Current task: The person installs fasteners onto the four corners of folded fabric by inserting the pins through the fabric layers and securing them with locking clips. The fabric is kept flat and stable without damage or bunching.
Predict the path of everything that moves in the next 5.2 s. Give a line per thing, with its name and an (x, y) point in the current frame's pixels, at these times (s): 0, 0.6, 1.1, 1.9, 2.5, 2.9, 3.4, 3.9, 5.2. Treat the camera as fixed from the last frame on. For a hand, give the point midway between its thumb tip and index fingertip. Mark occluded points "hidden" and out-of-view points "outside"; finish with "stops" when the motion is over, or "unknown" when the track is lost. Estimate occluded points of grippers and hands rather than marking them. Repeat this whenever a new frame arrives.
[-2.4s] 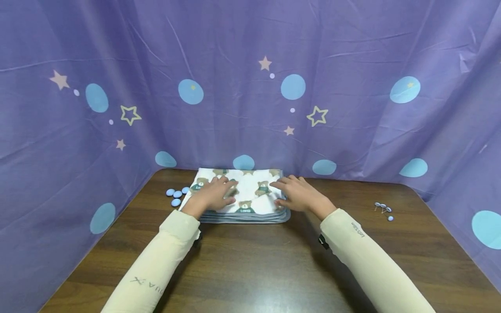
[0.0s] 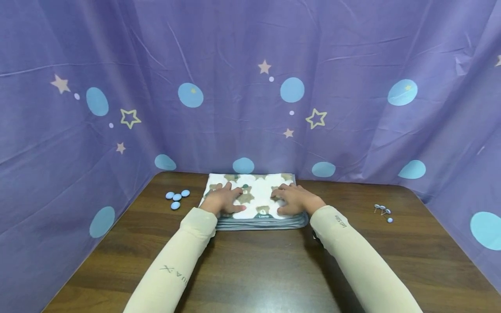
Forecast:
folded bear-print fabric: (253, 201) (266, 203) (277, 204) (288, 206) stops
left hand: (239, 200) (251, 203) (261, 203) (272, 204) (273, 202) (274, 200) (280, 201) (307, 209) (320, 226)
right hand: (269, 204) (282, 207) (292, 209) (303, 210) (305, 208) (306, 207) (313, 201) (341, 200) (383, 222)

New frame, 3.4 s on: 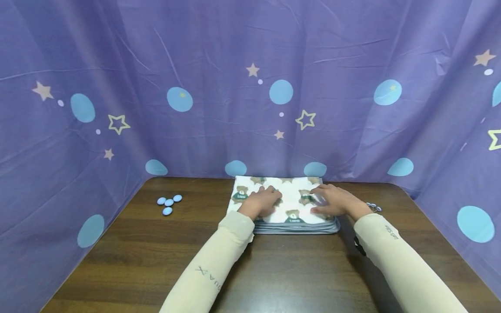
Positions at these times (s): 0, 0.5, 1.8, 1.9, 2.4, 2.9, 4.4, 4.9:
blue-headed fastener pin: (380, 217) (380, 217) (380, 217) (380, 217) (380, 217) (379, 217) (344, 202) (328, 200)
left hand: (272, 202) (299, 209) (312, 226) (313, 226) (312, 226) (312, 224) (305, 201) (302, 197)
right hand: (305, 201) (333, 199) (374, 220) (375, 219) (375, 219) (374, 220) (339, 204) (324, 204)

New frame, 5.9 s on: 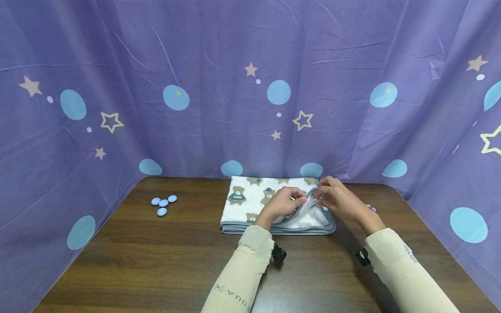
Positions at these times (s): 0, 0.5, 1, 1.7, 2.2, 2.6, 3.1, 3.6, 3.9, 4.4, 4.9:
left hand: (300, 200) (301, 203) (301, 204) (300, 204) (294, 200) (265, 195) (226, 192) (190, 187) (178, 187) (172, 197) (172, 198)

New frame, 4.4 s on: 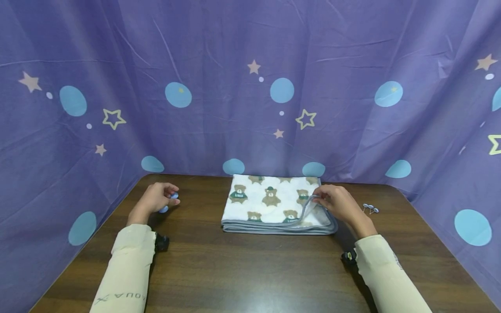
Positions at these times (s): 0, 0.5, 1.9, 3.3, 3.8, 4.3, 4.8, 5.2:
round blue locking clip: (175, 196) (175, 196) (178, 194) (244, 180) (272, 182) (294, 184) (305, 186) (307, 188)
left hand: (173, 195) (173, 196) (172, 192) (238, 178) (265, 179) (286, 180) (296, 183) (298, 185)

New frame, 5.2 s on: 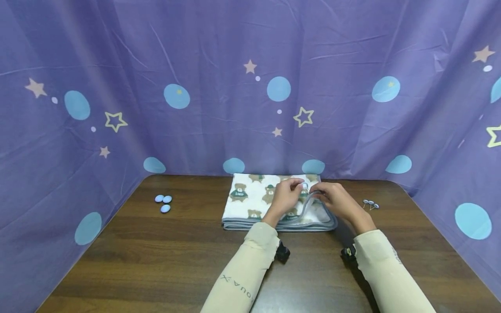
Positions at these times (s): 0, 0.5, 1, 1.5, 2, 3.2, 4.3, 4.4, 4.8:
left hand: (297, 183) (299, 183) (300, 185) (302, 189) (297, 187) (298, 198) (271, 181) (269, 181) (263, 182)
right hand: (307, 195) (307, 196) (307, 194) (309, 194) (310, 195) (310, 194) (354, 195) (359, 196) (369, 203)

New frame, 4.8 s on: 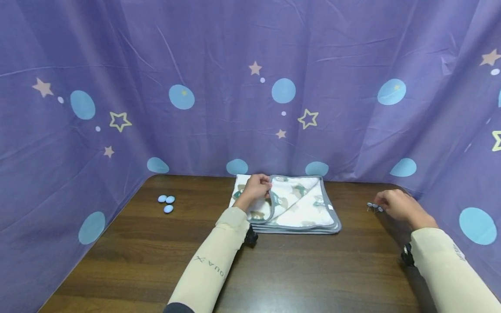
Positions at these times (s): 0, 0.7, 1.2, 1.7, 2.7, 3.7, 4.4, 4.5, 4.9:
blue-headed fastener pin: (380, 210) (381, 213) (379, 216) (378, 219) (355, 209) (316, 188) stops
left hand: (266, 184) (256, 192) (270, 183) (296, 211) (309, 219) (294, 192) (294, 191) (295, 192) (297, 195)
right hand: (374, 206) (375, 213) (373, 217) (371, 220) (348, 210) (313, 191) (307, 188) stops

